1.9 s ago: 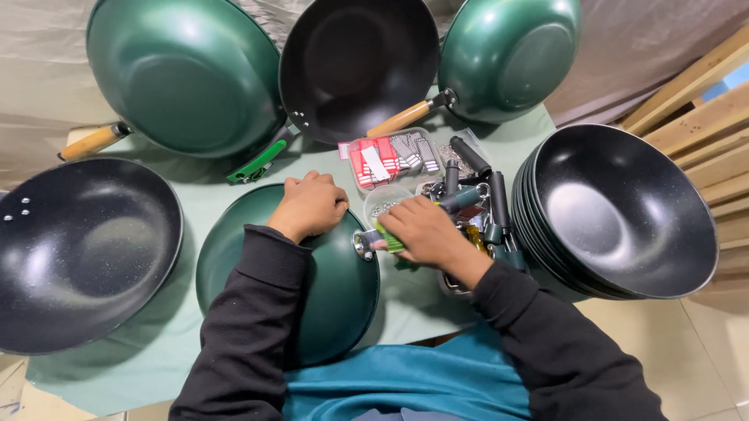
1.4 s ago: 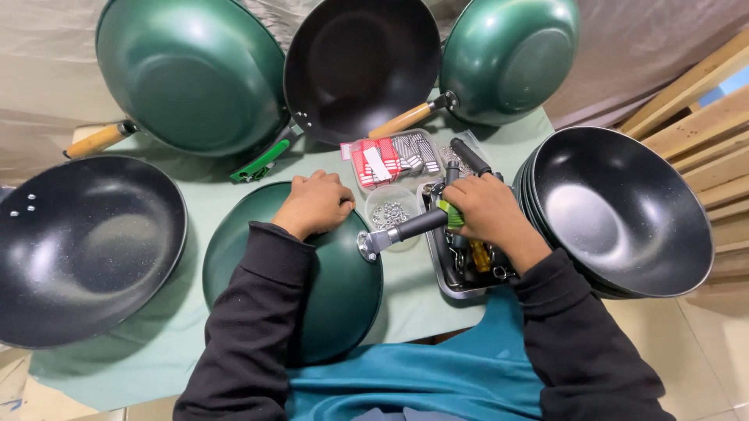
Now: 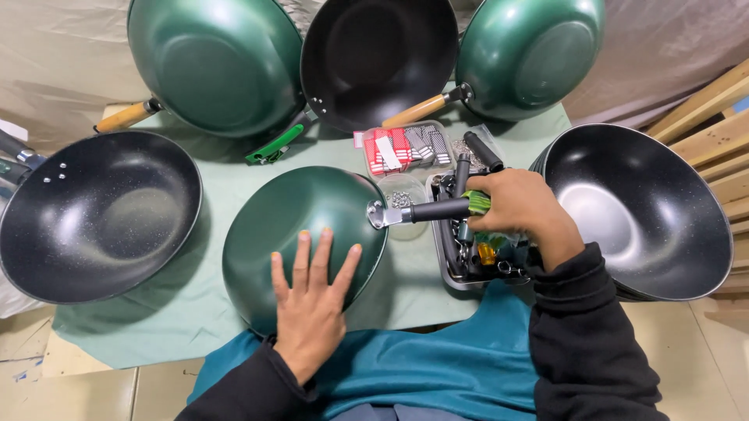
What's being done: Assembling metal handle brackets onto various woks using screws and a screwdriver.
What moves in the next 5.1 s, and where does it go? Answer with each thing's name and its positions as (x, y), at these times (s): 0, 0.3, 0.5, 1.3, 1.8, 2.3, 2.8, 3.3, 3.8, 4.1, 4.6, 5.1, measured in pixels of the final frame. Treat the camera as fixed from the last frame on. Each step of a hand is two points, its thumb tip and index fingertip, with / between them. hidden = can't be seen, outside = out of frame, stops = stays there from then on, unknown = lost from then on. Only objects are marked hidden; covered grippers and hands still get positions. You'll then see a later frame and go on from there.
green wok with black interior and dark handle: (304, 248) (295, 235) (289, 225) (278, 195) (280, 214) (298, 233) (294, 249) (293, 254) (229, 253) (156, 242) (85, 215) (96, 218)
green leaf-patterned cloth: (479, 203) (478, 199) (479, 191) (511, 139) (418, 266) (397, 282) stops
left hand: (327, 297)/(358, 248) (290, 269)/(327, 243) (289, 249)/(324, 228) (251, 183)/(287, 162) (207, 209)/(234, 174) (214, 221)/(213, 194) (200, 239)/(196, 215) (252, 342)/(242, 350) (186, 357)/(191, 362) (105, 346)/(110, 382) (31, 313)/(41, 326) (42, 302)/(54, 315)
right hand: (474, 224)/(473, 202) (472, 218)/(473, 198) (467, 211)/(479, 182) (554, 130)/(538, 124) (404, 247)/(410, 244) (372, 246)/(381, 235) (371, 246)/(374, 238) (377, 220)/(381, 227) (319, 198)/(329, 197) (259, 178)/(273, 179) (191, 154)/(197, 155) (188, 164)/(198, 156)

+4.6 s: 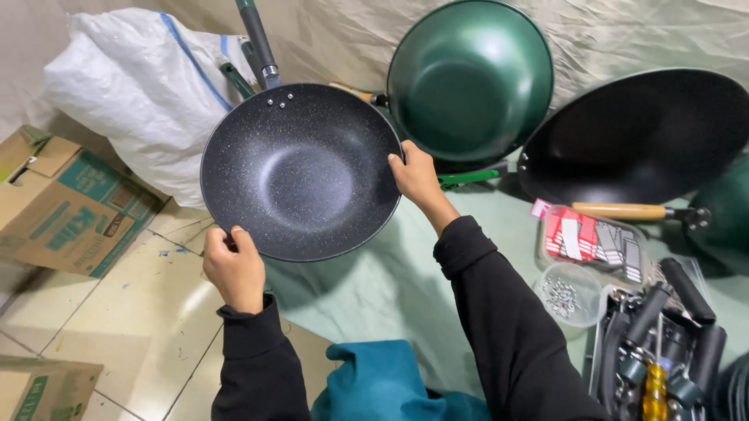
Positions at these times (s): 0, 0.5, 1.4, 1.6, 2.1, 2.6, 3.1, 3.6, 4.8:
left hand: (235, 231)/(234, 245) (237, 223)/(239, 238) (242, 222)/(249, 241) (244, 222)/(250, 241) (254, 226)/(257, 243) (258, 228)/(262, 242) (257, 225)/(264, 244) (260, 229)/(278, 244) (539, 297)/(526, 308)
right hand: (394, 157)/(396, 159) (383, 162)/(391, 158) (378, 166)/(389, 161) (381, 167)/(387, 161) (383, 165)/(388, 161) (387, 173)/(391, 156) (389, 173)/(390, 155) (374, 196)/(389, 177) (565, 319)/(556, 300)

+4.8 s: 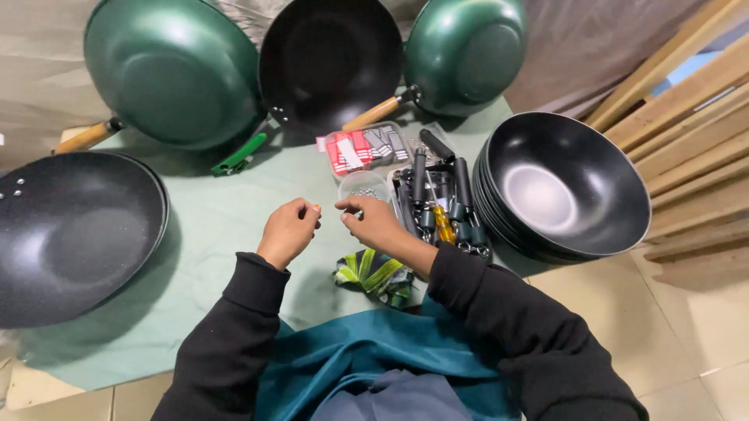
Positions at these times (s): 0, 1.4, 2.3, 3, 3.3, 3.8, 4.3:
black wok without handle: (568, 184) (590, 176) (590, 175) (588, 176) stops
left hand: (317, 210)/(318, 225) (520, 206)/(504, 223) (522, 206)/(514, 218) (530, 206)/(508, 225) (531, 209)/(513, 230) (528, 207)/(516, 225) (524, 203)/(509, 219)
right hand: (345, 214)/(338, 205) (546, 239)/(529, 239) (562, 231)/(532, 238) (550, 233)/(529, 238) (551, 234)/(529, 238) (561, 231)/(530, 238) (560, 230)/(525, 239)

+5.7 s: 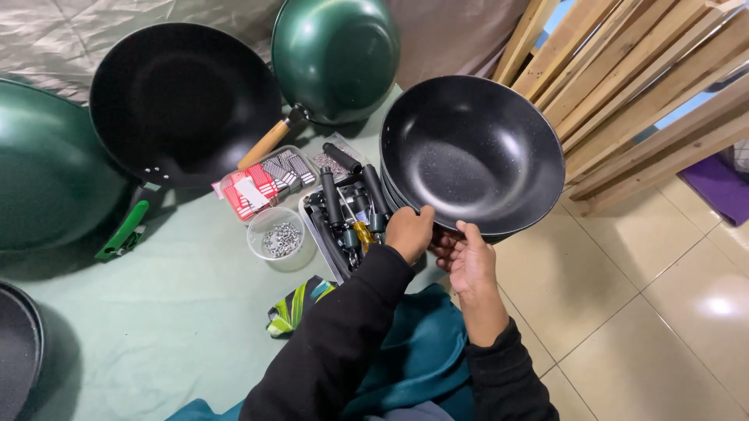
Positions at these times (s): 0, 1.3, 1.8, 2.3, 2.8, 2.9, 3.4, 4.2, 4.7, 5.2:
black wok without handle: (472, 154) (386, 138) (279, 156) (191, 217) (163, 270) (161, 276) (169, 287) (162, 289) stops
left hand: (425, 211)/(423, 230) (347, 227)/(350, 254) (264, 257)/(288, 280) (214, 314)/(238, 325) (211, 346)/(237, 349) (212, 349)/(239, 352) (220, 349)/(247, 353) (229, 333)/(261, 341) (253, 325)/(273, 324) (308, 254)/(314, 255)
right hand: (458, 221)/(448, 234) (385, 236)/(379, 247) (304, 257)/(303, 270) (248, 297)/(249, 311) (237, 319)/(241, 331) (239, 321)/(243, 333) (246, 326)/(251, 339) (232, 323)/(251, 342) (251, 302)/(271, 317) (312, 210)/(311, 213)

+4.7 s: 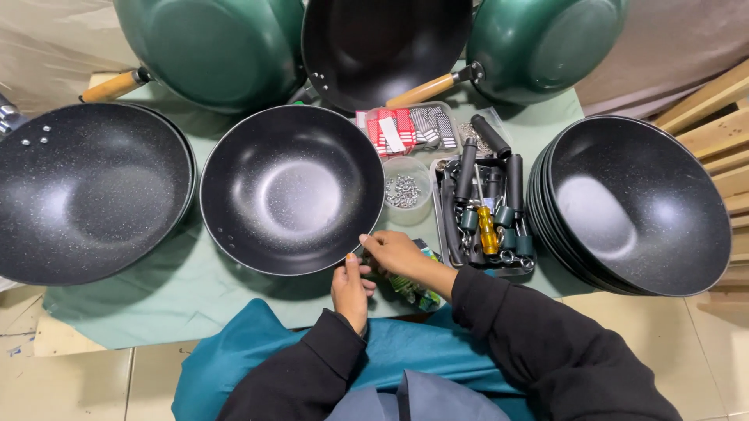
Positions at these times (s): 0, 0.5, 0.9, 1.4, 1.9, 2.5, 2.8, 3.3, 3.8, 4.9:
metal handle bracket: hidden hidden hidden hidden hidden hidden hidden (470, 199) (472, 181) (410, 183)
left hand: (349, 257)/(361, 264) (427, 217)/(429, 220) (446, 201)/(451, 199) (455, 210)/(455, 199) (457, 214)/(456, 198) (459, 215)/(457, 198) (458, 216)/(456, 198) (457, 216)/(456, 197) (457, 213)/(457, 193) (394, 191)/(396, 184)
right hand: (362, 237)/(370, 258) (453, 176)/(448, 178) (491, 179)/(486, 176) (474, 200)/(471, 195) (477, 207)/(477, 196) (477, 210)/(475, 195) (479, 211)/(477, 199) (475, 206)/(470, 193) (469, 187)/(468, 168) (421, 175)/(422, 161)

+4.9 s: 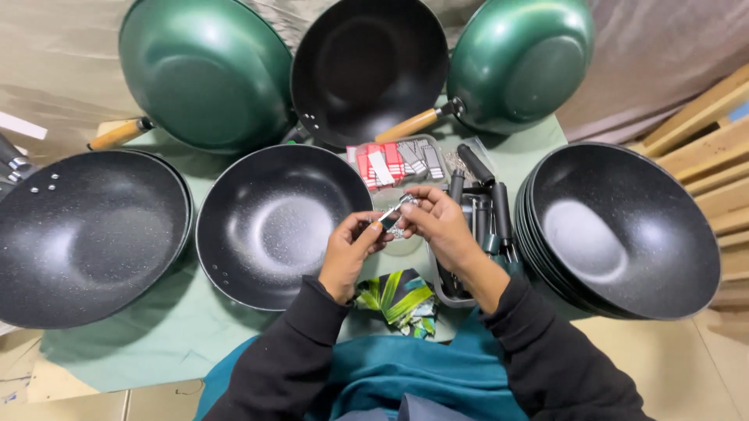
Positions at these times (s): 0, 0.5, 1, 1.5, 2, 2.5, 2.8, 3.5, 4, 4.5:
metal handle bracket: (394, 215) (369, 229) (363, 234) (362, 234) (363, 233) (361, 232) (365, 235) (361, 217) stops
left hand: (379, 224)/(382, 217) (371, 249)/(363, 222) (358, 241)/(359, 232) (355, 240)/(359, 232) (359, 240)/(361, 230) (364, 241)/(364, 230) (362, 238)/(357, 223) (355, 231)/(358, 230) (353, 233)/(355, 232) (365, 235)/(355, 223)
right hand: (404, 208)/(406, 193) (371, 240)/(370, 211) (359, 243)/(354, 213) (354, 245)/(360, 219) (354, 242)/(364, 217) (360, 232)/(366, 213) (381, 220)/(364, 202) (368, 229)/(364, 228) (363, 232)/(360, 234) (364, 230)/(360, 227)

